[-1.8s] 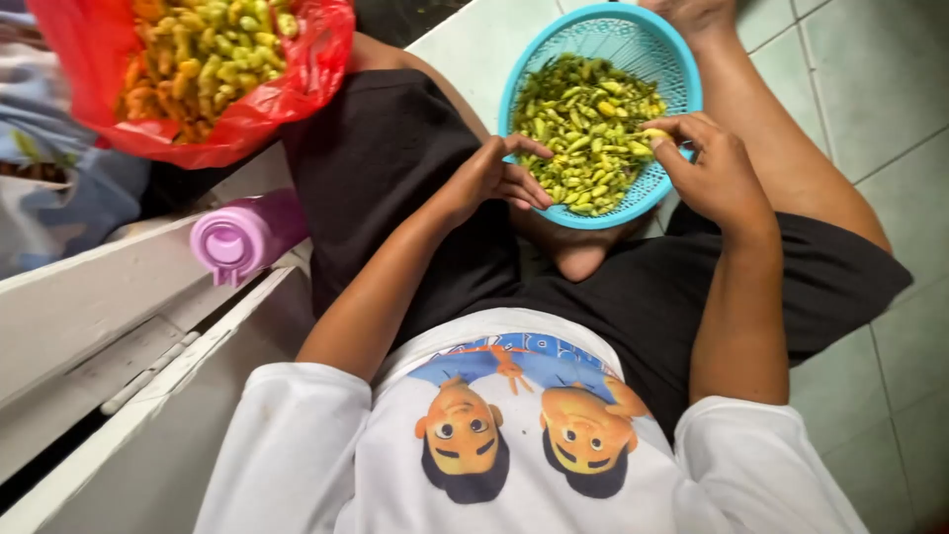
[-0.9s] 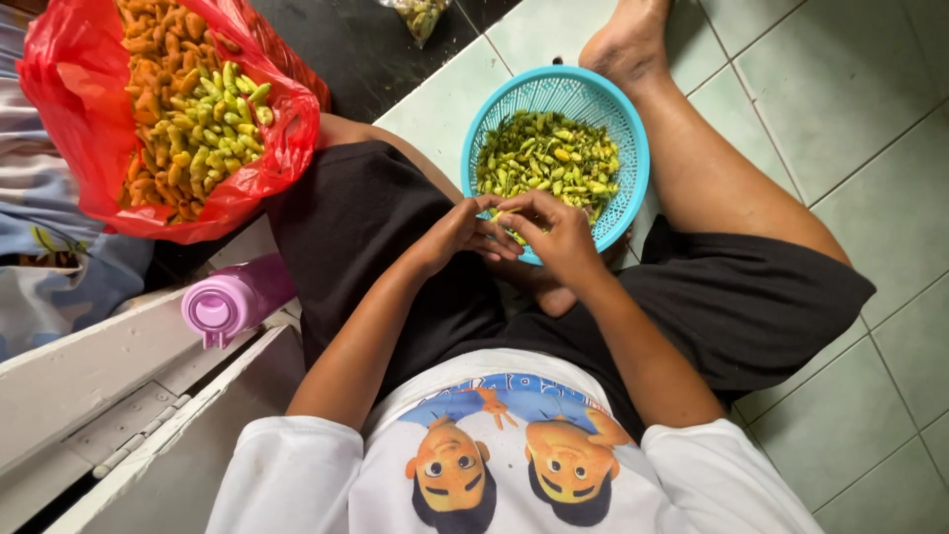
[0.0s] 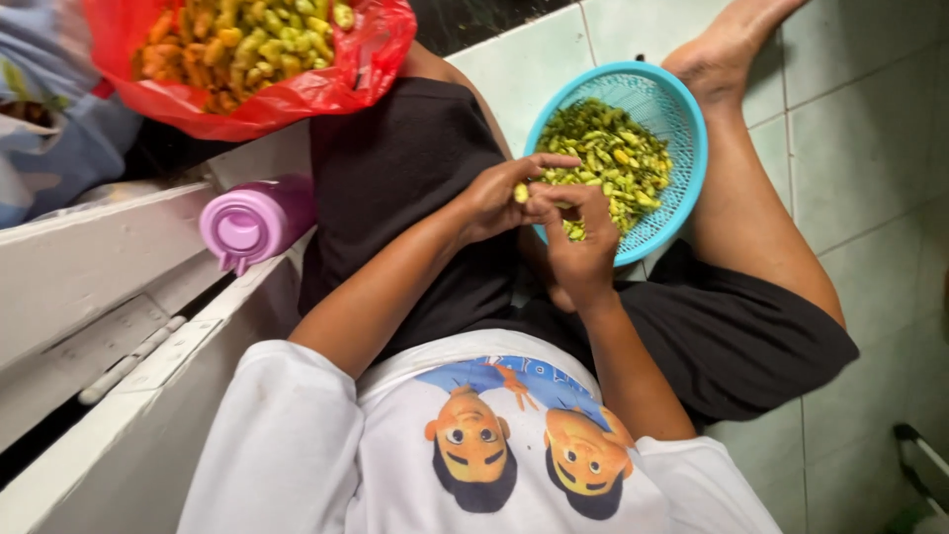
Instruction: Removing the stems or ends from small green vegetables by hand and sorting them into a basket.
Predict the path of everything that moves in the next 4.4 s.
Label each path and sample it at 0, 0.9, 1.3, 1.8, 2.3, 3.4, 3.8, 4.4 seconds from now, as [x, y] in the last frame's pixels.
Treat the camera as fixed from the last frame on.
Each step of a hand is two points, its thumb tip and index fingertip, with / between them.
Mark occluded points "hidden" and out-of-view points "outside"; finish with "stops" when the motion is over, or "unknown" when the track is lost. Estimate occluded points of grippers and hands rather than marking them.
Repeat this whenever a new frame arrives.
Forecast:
left hand: [539, 175]/[570, 158] [514, 137]/[569, 122] [498, 136]/[547, 103] [499, 134]/[539, 106] [496, 137]/[535, 103] [490, 121]/[541, 107] [491, 120]/[543, 106] [496, 116]/[553, 105]
right hand: [540, 193]/[552, 190] [598, 166]/[598, 144] [478, 184]/[474, 168] [630, 74]/[621, 56] [570, 160]/[571, 151] [501, 176]/[508, 182] [542, 210]/[537, 206] [571, 158]/[582, 164]

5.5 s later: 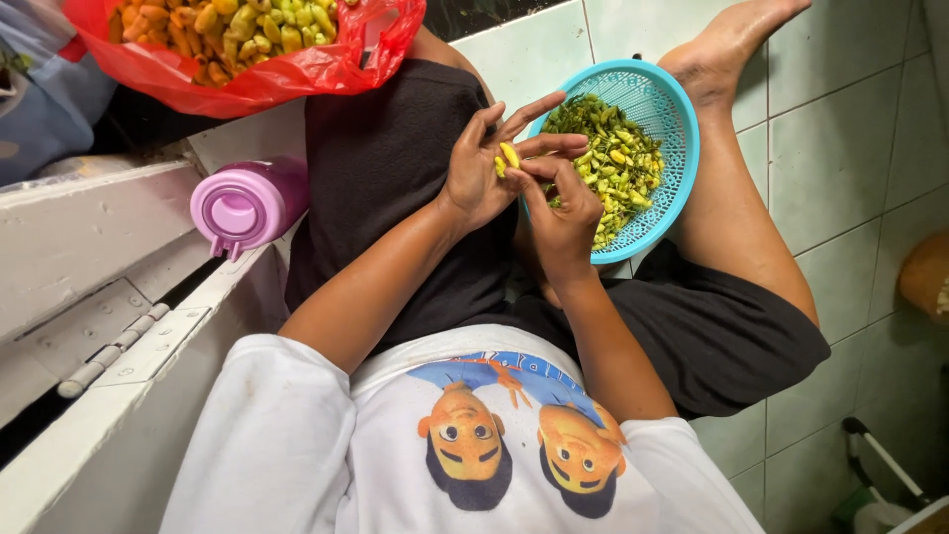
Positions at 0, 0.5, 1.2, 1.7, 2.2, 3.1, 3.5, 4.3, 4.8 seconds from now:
orange-yellow chili pepper: [617, 157] [617, 157] [617, 157] [619, 158] [623, 176] [519, 186] [490, 173] [503, 177] [506, 172]
right hand: [517, 171]/[523, 169] [501, 180]/[513, 186] [520, 185]/[535, 191] [630, 164]/[627, 157] [622, 184]/[623, 171] [523, 202]/[528, 198] [489, 188]/[500, 168] [635, 155]/[633, 138] [651, 137]/[660, 132]

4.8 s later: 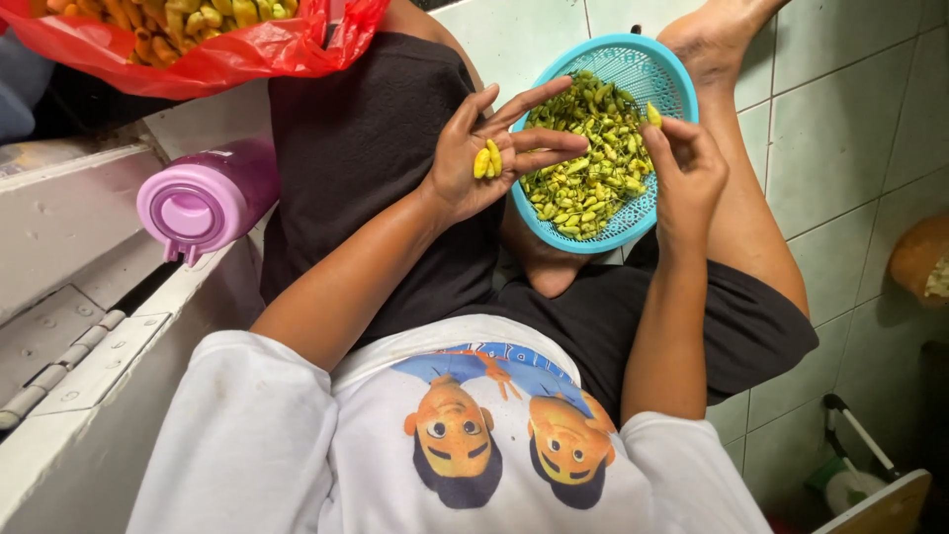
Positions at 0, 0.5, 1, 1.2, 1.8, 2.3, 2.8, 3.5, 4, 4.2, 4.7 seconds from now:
pale green chili pepper: [654, 116] [470, 158] [472, 160] [475, 161] [479, 156] hidden hidden hidden hidden hidden hidden
long light green chili pepper: hidden hidden hidden hidden [598, 153] [464, 165] [473, 177] stops
light green chili pepper: hidden hidden hidden hidden hidden hidden hidden hidden [611, 173] [515, 206] [466, 166]
left hand: [499, 88]/[566, 84] [486, 94]/[557, 89] [493, 103]/[558, 98] [498, 103]/[561, 97] [500, 92]/[567, 95] [486, 97]/[557, 96] [500, 103]/[565, 107] [493, 100]/[550, 82] [501, 95]/[563, 81] [501, 94]/[565, 86] [492, 107]/[561, 101]
right hand: [647, 127]/[656, 122] [478, 169]/[488, 170] [572, 187]/[561, 192] [654, 160]/[653, 141] [602, 170]/[602, 168] [462, 186]/[489, 188] [454, 197]/[488, 214] [595, 144]/[601, 134] [615, 184]/[608, 165] [527, 215]/[533, 216] [471, 177]/[479, 197]

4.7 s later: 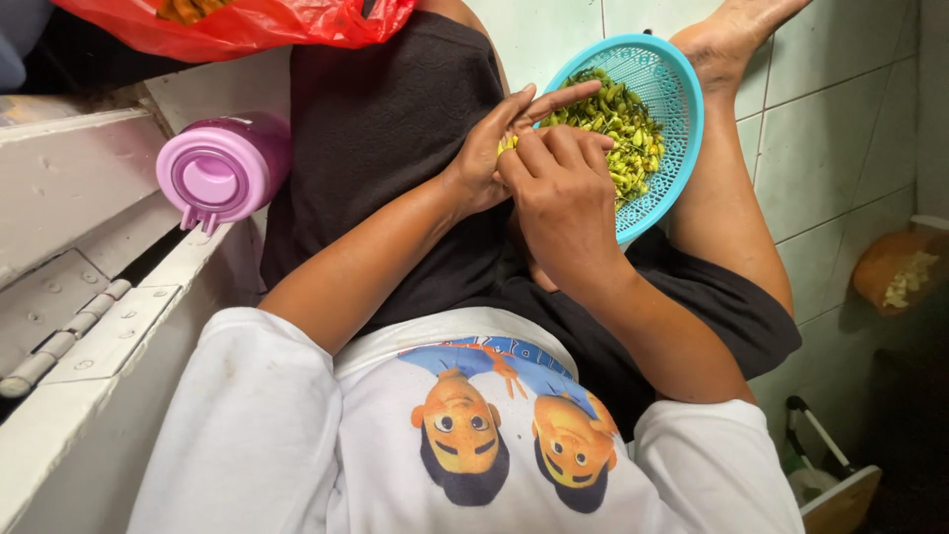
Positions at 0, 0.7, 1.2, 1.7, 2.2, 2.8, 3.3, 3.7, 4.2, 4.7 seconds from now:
long light green chili pepper: [506, 150] [501, 154] [505, 157] [506, 163] [513, 170] [512, 167] [500, 164] [501, 156] [501, 158] hidden
left hand: [535, 86]/[599, 87] [534, 79]/[594, 78] [531, 85]/[584, 99] [532, 92]/[583, 113] [548, 102]/[599, 120] [553, 99]/[604, 114] [530, 91]/[585, 102] [528, 83]/[586, 95] [531, 84]/[585, 99] [582, 125]/[624, 115]
right hand: [511, 155]/[518, 175] [638, 193]/[658, 161] [502, 264]/[512, 267] [503, 251]/[510, 258] [505, 254]/[500, 233] [497, 252]/[491, 239] [489, 248]/[490, 222] [550, 268]/[543, 250] [518, 185]/[505, 189] [542, 156]/[537, 155]

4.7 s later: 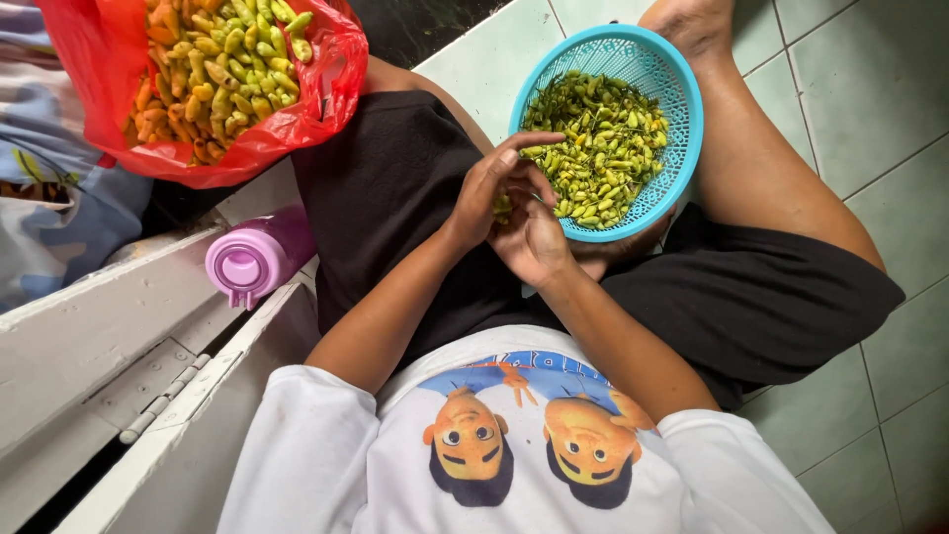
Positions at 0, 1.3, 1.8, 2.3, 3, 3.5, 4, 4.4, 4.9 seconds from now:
yellow-green chili pepper: hidden hidden hidden [522, 241] [491, 207] [490, 198] [484, 200] [494, 199] hidden
pale yellow chili pepper: hidden hidden hidden hidden hidden hidden hidden [563, 201] [479, 198]
left hand: [510, 153]/[557, 130] [488, 140]/[532, 137] [490, 142]/[532, 141] [504, 146]/[539, 149] [489, 146]/[523, 139] [485, 135]/[526, 125] [468, 130]/[517, 116] [472, 125]/[531, 112] [477, 132]/[531, 120]
right hand: [514, 183]/[507, 184] [584, 163]/[580, 144] [573, 160]/[581, 151] [527, 244]/[523, 230] [500, 214]/[514, 219] [520, 215]/[519, 210] [535, 171]/[547, 162] [571, 208]/[581, 191] [482, 200]/[481, 203]

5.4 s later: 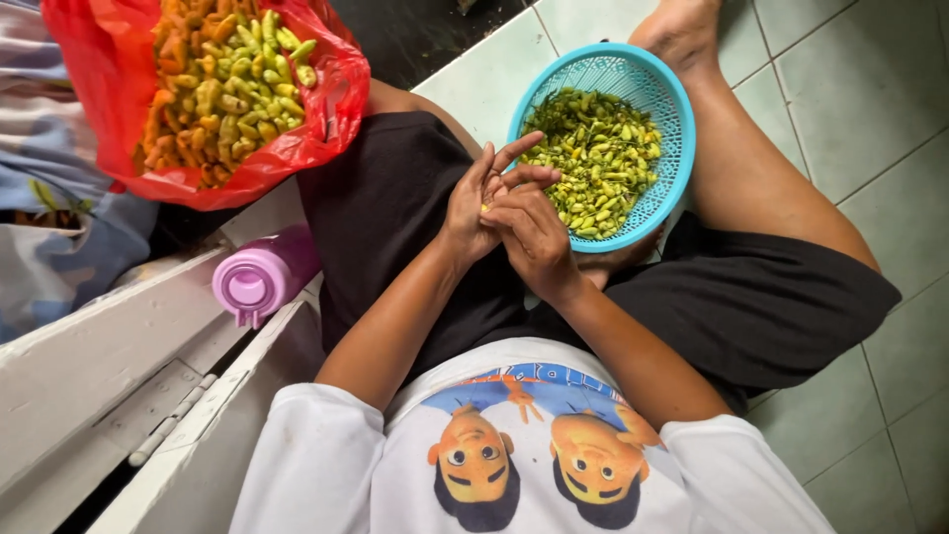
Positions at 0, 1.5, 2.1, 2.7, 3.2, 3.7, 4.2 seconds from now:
right hand: [487, 212]/[483, 213] [482, 228]/[483, 225] [598, 150]/[598, 143] [572, 163]/[578, 144] [509, 240]/[504, 230] [474, 228]/[475, 226] [596, 177]/[637, 136]

